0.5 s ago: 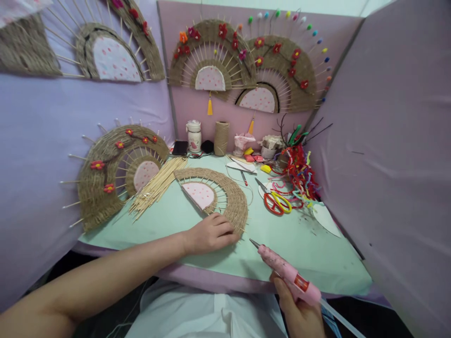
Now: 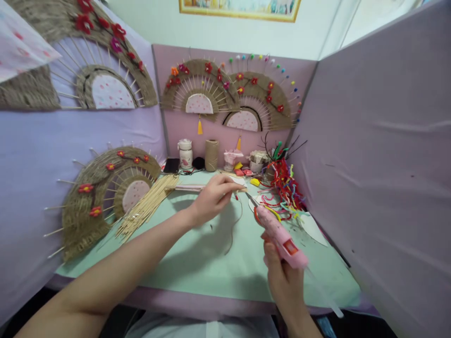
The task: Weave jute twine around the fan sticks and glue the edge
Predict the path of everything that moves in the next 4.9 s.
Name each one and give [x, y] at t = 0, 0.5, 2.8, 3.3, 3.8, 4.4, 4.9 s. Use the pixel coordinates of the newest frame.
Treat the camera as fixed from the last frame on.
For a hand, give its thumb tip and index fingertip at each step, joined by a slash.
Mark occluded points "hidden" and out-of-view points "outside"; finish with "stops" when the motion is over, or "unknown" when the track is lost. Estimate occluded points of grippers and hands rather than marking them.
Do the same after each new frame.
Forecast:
unfinished jute twine fan: [201, 189] [219, 167] [210, 169] [206, 174] stops
pink hot glue gun: [279, 237] hidden hidden [266, 184] stops
left hand: [231, 191]/[245, 188] [231, 150]/[242, 145] [239, 151]/[245, 149] [241, 161]/[250, 157] stops

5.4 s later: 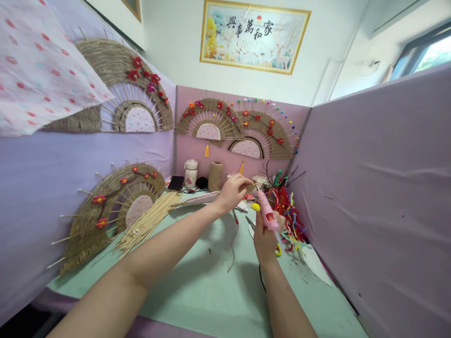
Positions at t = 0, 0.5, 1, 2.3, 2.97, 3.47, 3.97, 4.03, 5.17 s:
unfinished jute twine fan: [209, 198] [209, 199] [209, 199] [215, 224] [214, 226] [212, 235] [211, 243] [211, 243] [209, 223]
pink hot glue gun: [267, 211] [267, 212] [268, 211] [309, 269] [307, 280] stops
left hand: [245, 187]/[254, 186] [246, 189]/[255, 187] [246, 189]/[255, 187] [237, 260]/[246, 261] [236, 273]/[246, 273] unknown
right hand: [259, 213]/[262, 215] [260, 214]/[262, 216] [261, 214]/[262, 219] [306, 269]/[306, 269] [304, 279]/[309, 270] unknown

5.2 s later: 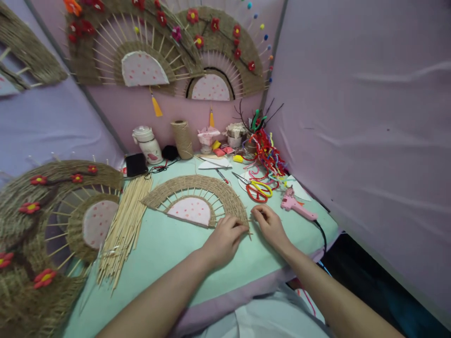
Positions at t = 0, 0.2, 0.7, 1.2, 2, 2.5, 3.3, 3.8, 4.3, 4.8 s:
left hand: [240, 233]/[250, 230] [231, 225]/[241, 222] [246, 234]/[246, 230] [245, 231]/[249, 231] [245, 234]/[252, 220] [245, 231]/[250, 222] [244, 222]/[248, 207] [244, 222]/[248, 208] [242, 224]/[246, 211] [241, 226]/[247, 217]
right hand: [255, 209]/[253, 214] [257, 208]/[254, 211] [256, 237]/[257, 236] [253, 235]/[253, 231] [254, 236]/[254, 233] [253, 235]/[253, 238] [253, 234]/[254, 236] [248, 206]/[245, 206] stops

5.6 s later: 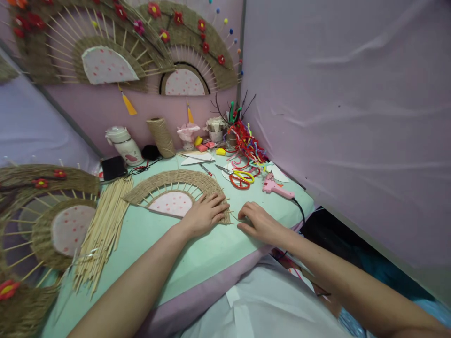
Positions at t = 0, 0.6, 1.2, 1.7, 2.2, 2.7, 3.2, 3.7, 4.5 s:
left hand: [225, 215]/[231, 205] [228, 227]/[231, 205] [229, 222]/[230, 219] [228, 221]/[230, 220] [228, 216]/[229, 213] [222, 209]/[226, 205] [221, 209]/[226, 205] [222, 211]/[226, 208] [221, 212]/[227, 209]
right hand: [240, 222]/[240, 220] [234, 226]/[233, 229] [236, 224]/[236, 228] [234, 220]/[234, 223] [233, 216]/[233, 219] [228, 207]/[227, 206] [229, 205]/[225, 204] stops

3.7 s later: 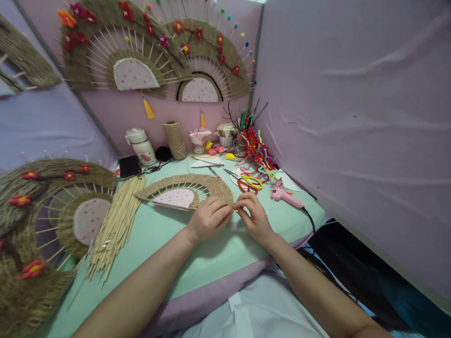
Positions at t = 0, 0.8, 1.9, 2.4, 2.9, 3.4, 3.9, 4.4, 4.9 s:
pink hot glue gun: [284, 195] [284, 195] [284, 195] [284, 195] [281, 193] [275, 206] [268, 208] [265, 244] [267, 238]
right hand: [238, 207]/[234, 209] [238, 207]/[232, 206] [238, 212]/[237, 211] [237, 219]/[236, 216] [281, 200]/[286, 192] [280, 210]/[278, 204] [262, 216]/[255, 215] [260, 247]/[258, 248] [260, 240]/[261, 237]

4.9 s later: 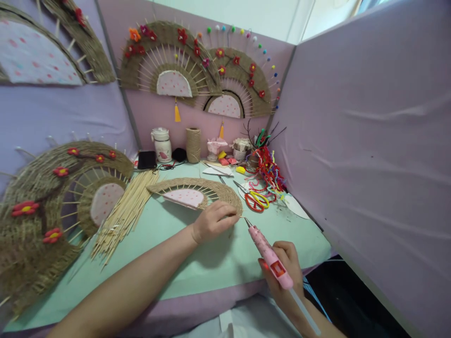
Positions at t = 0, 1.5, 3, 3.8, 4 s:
unfinished jute twine fan: [197, 194] [193, 184] stops
pink hot glue gun: [270, 257] [271, 221] stops
left hand: [235, 220]/[240, 220] [242, 188]/[245, 190] stops
right hand: [262, 257]/[263, 255] [263, 221]/[266, 225] [264, 222]/[266, 229] stops

